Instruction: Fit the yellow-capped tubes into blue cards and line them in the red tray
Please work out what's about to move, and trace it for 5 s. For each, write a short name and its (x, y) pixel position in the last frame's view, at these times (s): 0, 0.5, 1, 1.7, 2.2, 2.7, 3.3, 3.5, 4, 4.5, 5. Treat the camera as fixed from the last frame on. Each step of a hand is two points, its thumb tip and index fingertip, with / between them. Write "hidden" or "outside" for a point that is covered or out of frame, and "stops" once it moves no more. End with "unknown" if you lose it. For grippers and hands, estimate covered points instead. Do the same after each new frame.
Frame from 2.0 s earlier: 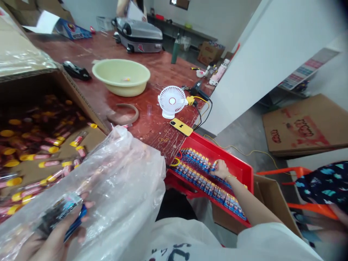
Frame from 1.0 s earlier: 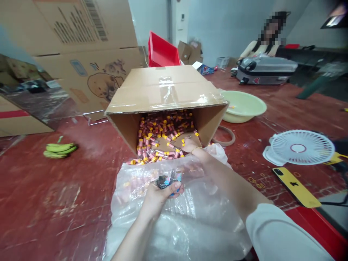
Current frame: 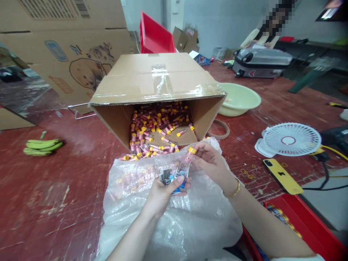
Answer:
stack of blue cards: (174, 181) (173, 177) (173, 178) (176, 179) hidden hidden (162, 182) (160, 184) (166, 186) (169, 189) (171, 181)
yellow-capped tube: (189, 157) (187, 168) (188, 169) (195, 170) outside hidden hidden hidden hidden hidden hidden
yellow-capped tube: hidden hidden hidden hidden hidden hidden hidden (178, 136) (193, 158) (180, 171) (186, 181)
left hand: (184, 176)/(184, 175) (185, 169)/(188, 169) (188, 175)/(187, 173) (188, 172)/(188, 169) unknown
right hand: (191, 157)/(194, 154) (178, 188)/(186, 163) (182, 188)/(187, 166) (187, 186)/(196, 165) outside (313, 256)/(338, 253) (168, 139)/(171, 139) (174, 143)/(174, 135) (184, 164)/(187, 160) (178, 181)/(184, 167) (177, 207)/(186, 171)

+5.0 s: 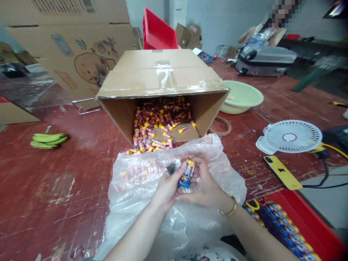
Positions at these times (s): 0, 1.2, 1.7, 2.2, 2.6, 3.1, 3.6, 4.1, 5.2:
stack of blue cards: (174, 172) (180, 177) (180, 175) (180, 173) (163, 176) (162, 176) (165, 177) (166, 170) (189, 167)
yellow-capped tube: (189, 171) (219, 171) outside hidden hidden hidden hidden hidden hidden
yellow-capped tube: hidden hidden hidden hidden (165, 137) (174, 146) (176, 153) (177, 171) (201, 172)
right hand: (180, 195)/(188, 163) (211, 182)/(226, 164) outside (295, 215)/(309, 205) (165, 143)/(167, 139) (175, 151)/(178, 143) (177, 158)/(178, 152) (174, 186)/(177, 163) (190, 187)/(200, 161)

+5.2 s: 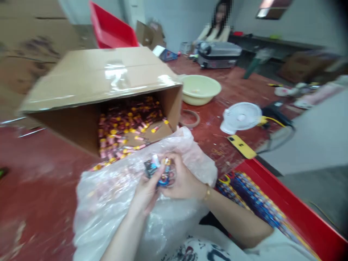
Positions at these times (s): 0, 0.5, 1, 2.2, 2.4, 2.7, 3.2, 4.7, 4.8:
stack of blue cards: (153, 169) (154, 171) (154, 172) (149, 176) (149, 177) (148, 180) (145, 175) hidden (154, 178)
yellow-capped tube: (166, 170) (295, 218) hidden hidden hidden hidden hidden hidden hidden
yellow-capped tube: hidden hidden hidden (166, 147) (159, 151) (152, 159) (160, 168) hidden hidden
right hand: (159, 188)/(163, 160) (282, 214)/(295, 211) (289, 197)/(299, 192) (166, 156)/(171, 146) (163, 158)/(163, 148) (153, 165)/(155, 153) (155, 191)/(157, 163) (281, 201)/(291, 194) (267, 184)/(274, 176)

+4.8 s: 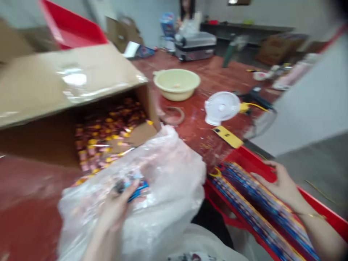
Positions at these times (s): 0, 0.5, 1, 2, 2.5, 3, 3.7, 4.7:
stack of blue cards: (132, 188) (96, 208) (103, 204) (122, 196) hidden hidden (100, 203) (107, 200)
yellow-capped tube: hidden (114, 149) (93, 174) (157, 167) (295, 214) hidden hidden hidden
left hand: (140, 182)/(137, 181) (104, 197)/(111, 196) (116, 197)/(111, 205) (124, 182)/(131, 180) unknown
right hand: (252, 172)/(258, 163) (105, 149)/(108, 146) (96, 186)/(100, 164) (153, 184)/(159, 160) (294, 206)/(297, 205) (239, 175)/(243, 163) unknown

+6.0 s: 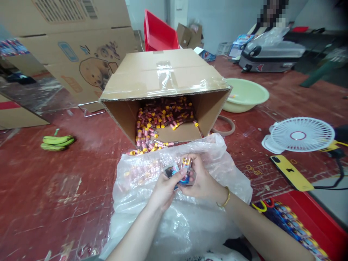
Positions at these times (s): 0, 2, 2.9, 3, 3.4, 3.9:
stack of blue cards: (172, 173) (186, 172) (167, 169) (171, 170) (173, 172) (178, 168)
yellow-capped tube: hidden hidden (183, 138) (185, 143) (184, 156) (191, 167)
left hand: (188, 170)/(189, 172) (195, 169)/(187, 168) (178, 169)/(175, 172) (183, 172)/(176, 175) (187, 173)/(182, 174) (192, 162)/(193, 166)
right hand: (181, 186)/(183, 162) (320, 219)/(327, 209) (183, 137)/(187, 130) (188, 148)/(191, 145) (183, 153)/(187, 150) (185, 186)/(189, 160)

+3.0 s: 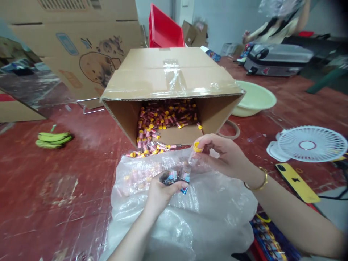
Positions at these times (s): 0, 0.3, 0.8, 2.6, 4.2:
stack of blue cards: (176, 179) (178, 182) (184, 177) (208, 187) (180, 182)
yellow-capped tube: (195, 152) (192, 165) (197, 176) hidden hidden
left hand: (189, 182)/(181, 185) (194, 184)/(188, 184) (200, 173)/(200, 175) (222, 191)/(204, 180) (190, 174)/(190, 175)
right hand: (198, 158)/(201, 154) (191, 163)/(195, 159) (190, 197)/(195, 168) outside (189, 175)/(190, 162)

